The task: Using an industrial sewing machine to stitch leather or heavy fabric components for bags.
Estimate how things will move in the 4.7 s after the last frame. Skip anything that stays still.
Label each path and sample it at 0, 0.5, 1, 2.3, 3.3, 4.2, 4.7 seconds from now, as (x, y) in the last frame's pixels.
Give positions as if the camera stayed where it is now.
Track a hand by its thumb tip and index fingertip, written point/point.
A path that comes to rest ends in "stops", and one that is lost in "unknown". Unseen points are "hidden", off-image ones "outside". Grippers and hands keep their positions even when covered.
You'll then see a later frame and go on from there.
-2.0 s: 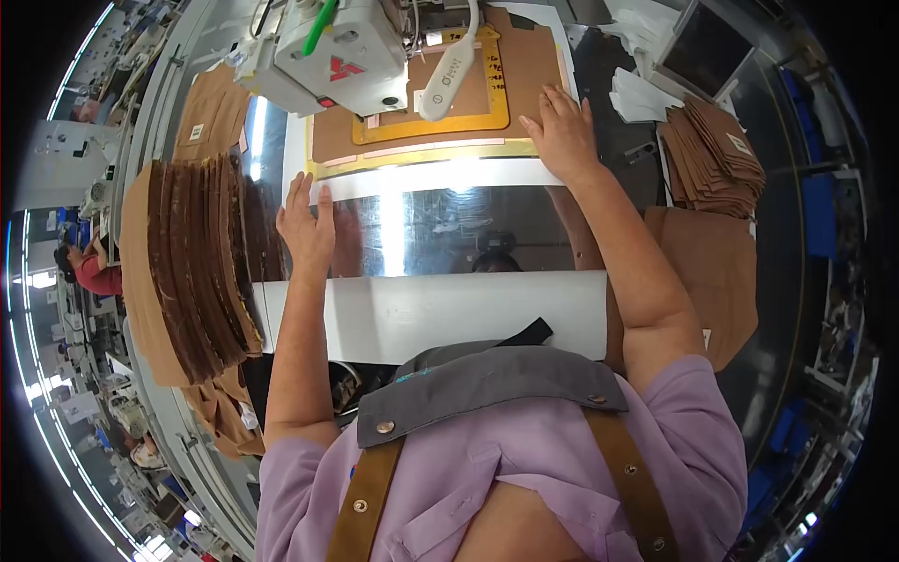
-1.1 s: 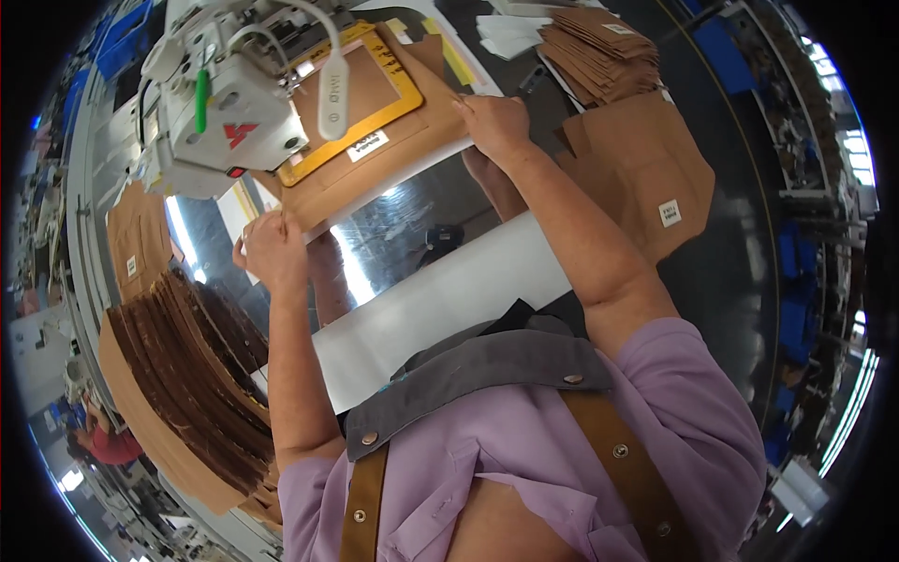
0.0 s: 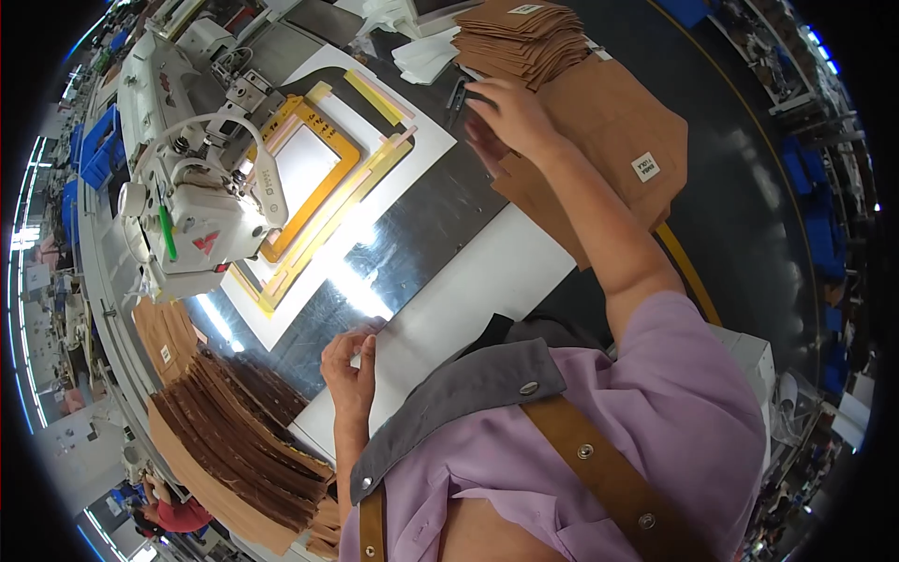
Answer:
small white backing piece: (424, 56) (402, 64) (406, 63) (336, 232) hidden hidden hidden
left hand: (371, 336)/(367, 342) (352, 335)/(349, 347) (366, 291)/(357, 299) (331, 228)/(332, 225) (359, 246)/(306, 227) (361, 236)/(302, 227) (306, 289)/(272, 287)
right hand: (472, 103)/(470, 91) (413, 60)/(412, 64) (409, 57)/(410, 57) (353, 242)/(346, 229) (365, 231)/(351, 183) (366, 214)/(357, 166) (378, 179)/(382, 126)

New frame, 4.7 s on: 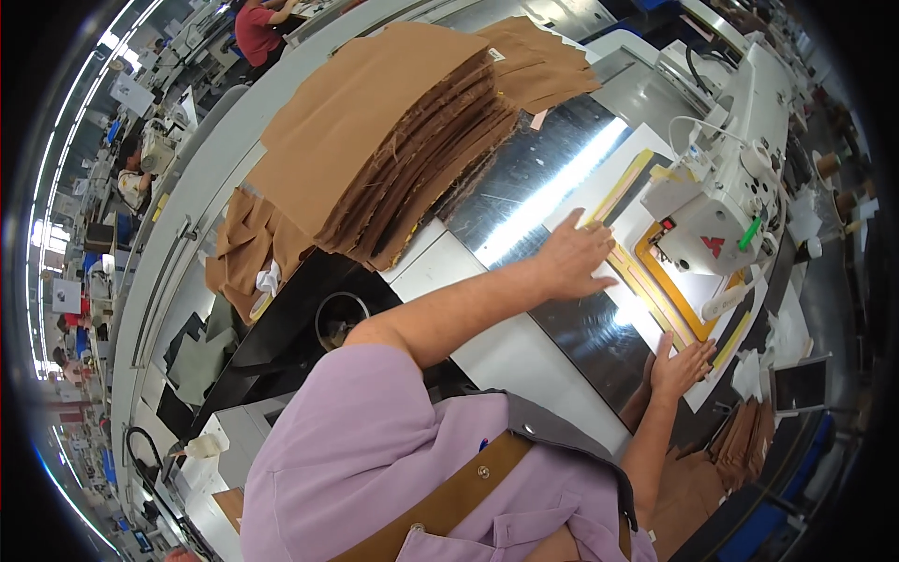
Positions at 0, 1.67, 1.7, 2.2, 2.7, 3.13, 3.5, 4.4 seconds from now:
large brown fabric panel: (358, 119) (568, 291) (576, 308) (607, 371) (612, 383) (625, 388) (608, 361) (664, 296)
left hand: (611, 285)/(609, 241) (571, 358)/(583, 343) (571, 382)/(585, 364) (568, 289)/(576, 257) (600, 312)/(605, 302) (621, 328)/(632, 324) (598, 255)/(596, 250) (605, 176)/(601, 162)
right hand: (667, 335)/(704, 339) (658, 353)/(612, 328) (662, 356)/(618, 328) (655, 446)/(658, 445) (665, 347)/(679, 333) (663, 344)/(673, 327) (681, 352)/(680, 360) (733, 269)/(734, 274)

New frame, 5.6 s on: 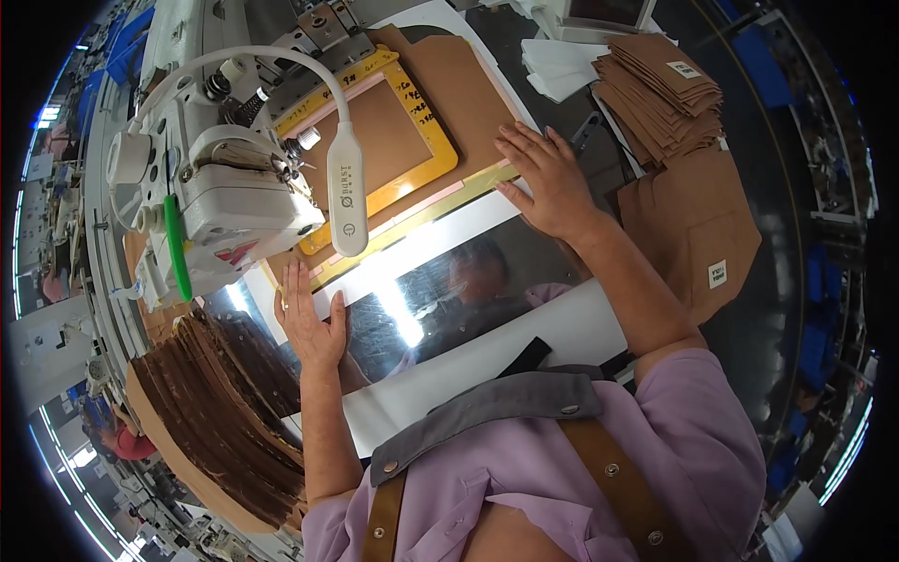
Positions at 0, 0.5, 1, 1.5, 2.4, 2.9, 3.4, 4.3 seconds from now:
large brown fabric panel: (386, 148) (338, 198) (348, 203) (352, 178) (350, 195) (339, 185) (346, 206) (324, 208)
left hand: (340, 293)/(302, 265) (340, 282)/(299, 256) (336, 277)/(295, 256) (318, 285)/(292, 263) (320, 287)/(301, 267) (319, 282)/(300, 265) (322, 275)/(299, 264) (310, 291)/(296, 273)
right hand: (500, 184)/(500, 143) (509, 176)/(501, 137) (513, 170)/(506, 131) (505, 174)/(504, 149) (513, 171)/(506, 150) (512, 166)/(505, 142) (520, 157)/(513, 133) (674, 92)/(685, 81)

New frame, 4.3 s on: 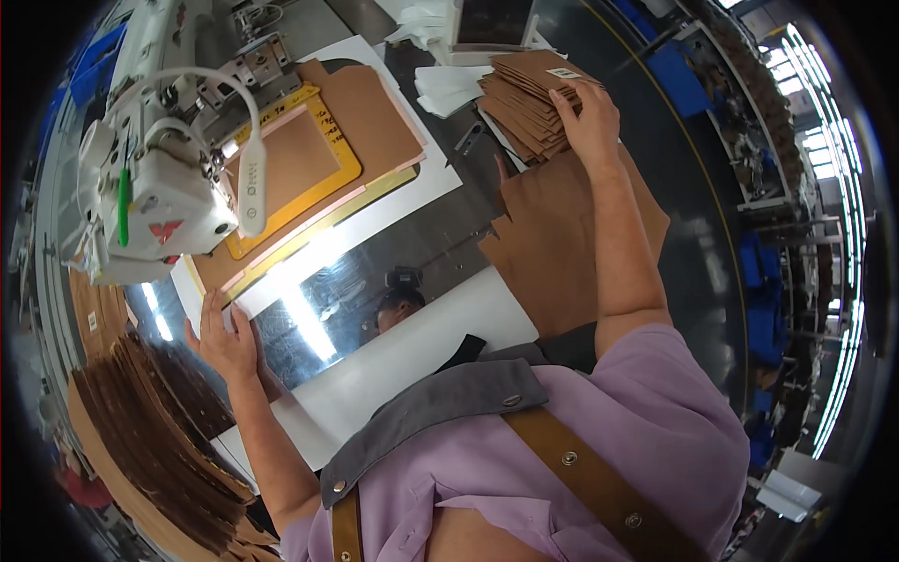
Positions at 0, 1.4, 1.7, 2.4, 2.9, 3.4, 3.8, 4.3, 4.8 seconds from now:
brown pocket piece with white label: (548, 76) (339, 229) (310, 186) (285, 171) (282, 172) (287, 183) (273, 194) (269, 201) (262, 205)
left hand: (232, 309)/(220, 292) (302, 257)/(290, 243) (275, 238)/(271, 237) (281, 246)/(259, 232) (278, 247)/(257, 234) (222, 244)/(213, 227) (213, 185)/(215, 178) (209, 184)/(207, 179) (205, 185)/(203, 184)
right hand: (552, 94)/(564, 83) (287, 194)/(290, 190) (256, 169)/(250, 158) (241, 155)/(233, 144) (234, 161)/(234, 153) (232, 160)/(232, 157) (230, 170)/(227, 170) (243, 162)/(238, 164) (231, 164)/(227, 162)

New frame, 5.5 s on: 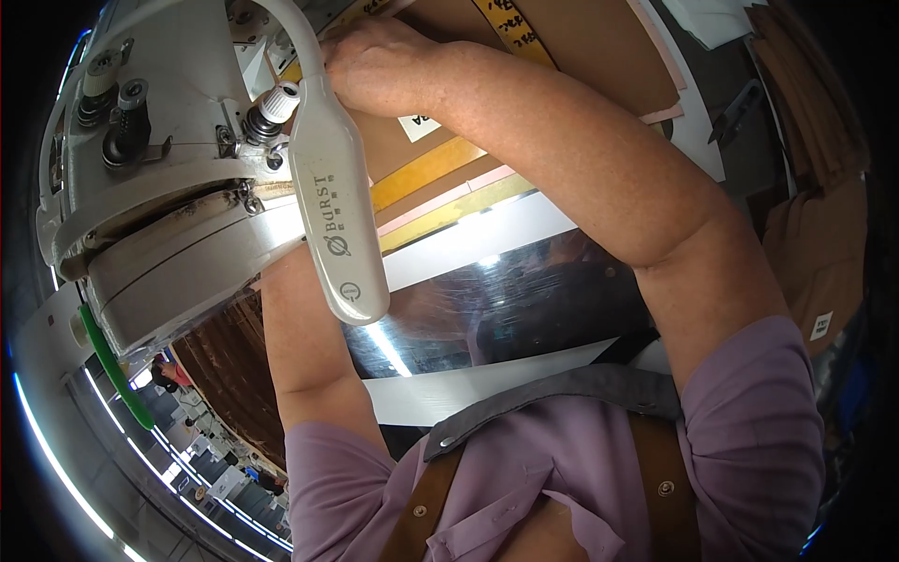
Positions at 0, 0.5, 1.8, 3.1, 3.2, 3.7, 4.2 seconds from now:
brown pocket piece with white label: (403, 115) (425, 105) (456, 77) (445, 65) (444, 65) (441, 77) (453, 113)
left hand: (300, 92)/(291, 86) (375, 241)/(360, 228) (505, 208)/(428, 159) (500, 189)/(416, 146) (500, 192)/(415, 148) (505, 204)/(429, 155) (518, 254)/(437, 205)
right hand: (343, 86)/(334, 77) (338, 93)/(330, 75) (387, 77)/(368, 50) (390, 66)/(370, 43) (386, 69)/(366, 46) (388, 85)/(361, 59) (403, 115)/(374, 84)

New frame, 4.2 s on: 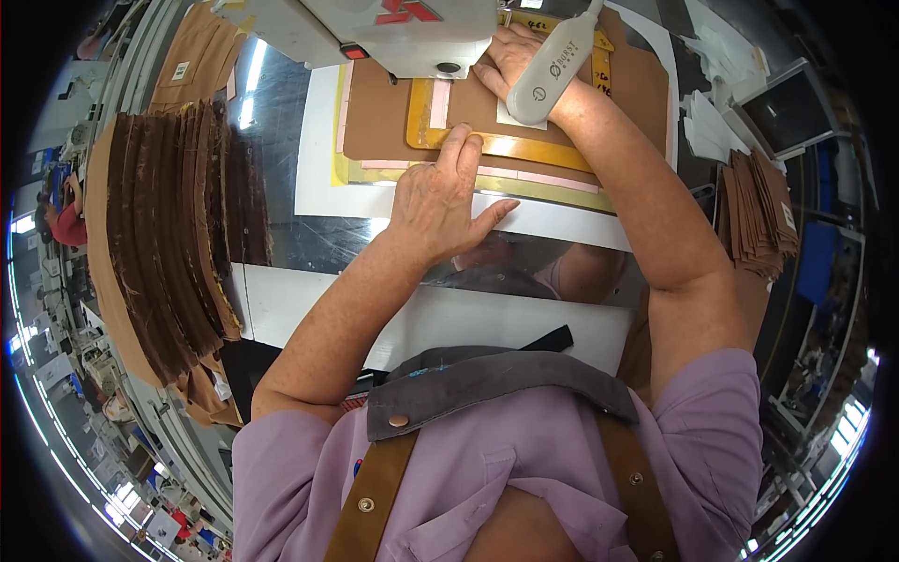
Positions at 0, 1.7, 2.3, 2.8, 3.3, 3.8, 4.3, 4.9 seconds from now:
brown pocket piece with white label: (508, 96) (514, 147) (514, 146) (514, 145) (516, 146) (514, 146) (510, 147) (516, 144)
left hand: (511, 206)/(469, 140) (477, 149)/(469, 111) (481, 147)/(468, 111) (480, 145)/(470, 111) (485, 143)/(457, 98) (473, 143)/(454, 99) (464, 140)/(449, 109) (445, 192)/(443, 162)
right hand: (479, 72)/(473, 40) (556, 120)/(559, 97) (550, 101)/(557, 96) (558, 100)/(565, 95) (563, 102)/(570, 100) (561, 104)/(566, 99) (581, 112)/(586, 96) (754, 132)/(779, 131)

